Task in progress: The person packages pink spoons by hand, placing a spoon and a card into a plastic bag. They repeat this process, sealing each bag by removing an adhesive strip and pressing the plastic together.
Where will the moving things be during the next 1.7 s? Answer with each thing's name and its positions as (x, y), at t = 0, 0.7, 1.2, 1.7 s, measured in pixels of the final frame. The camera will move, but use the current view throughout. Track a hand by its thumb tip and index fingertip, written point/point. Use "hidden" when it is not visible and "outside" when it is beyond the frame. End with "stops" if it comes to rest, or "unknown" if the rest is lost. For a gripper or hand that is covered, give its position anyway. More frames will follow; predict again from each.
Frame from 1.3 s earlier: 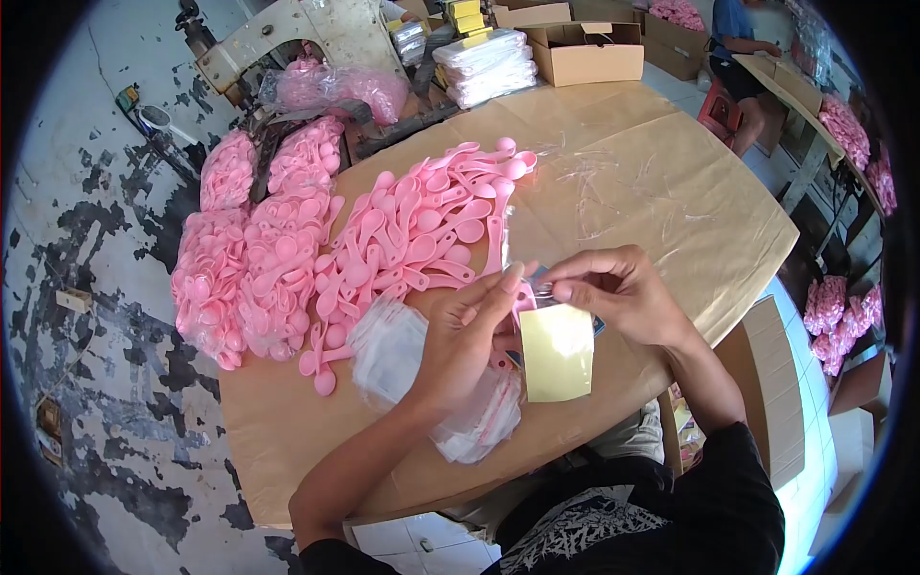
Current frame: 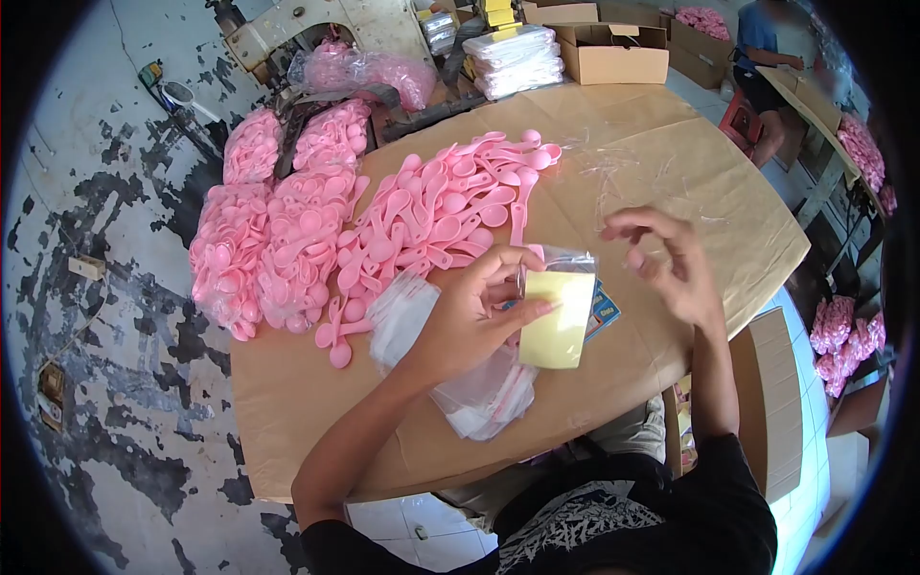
empty clear plastic bag: (457, 367) (457, 367) (447, 358) (447, 272)
left hand: (546, 304)/(539, 273) (425, 403)/(422, 350) (414, 393)/(422, 367) (432, 398)/(430, 352)
right hand: (621, 267)/(606, 241) (799, 349)/(799, 340) (475, 349)/(496, 333) (468, 273)/(461, 277)

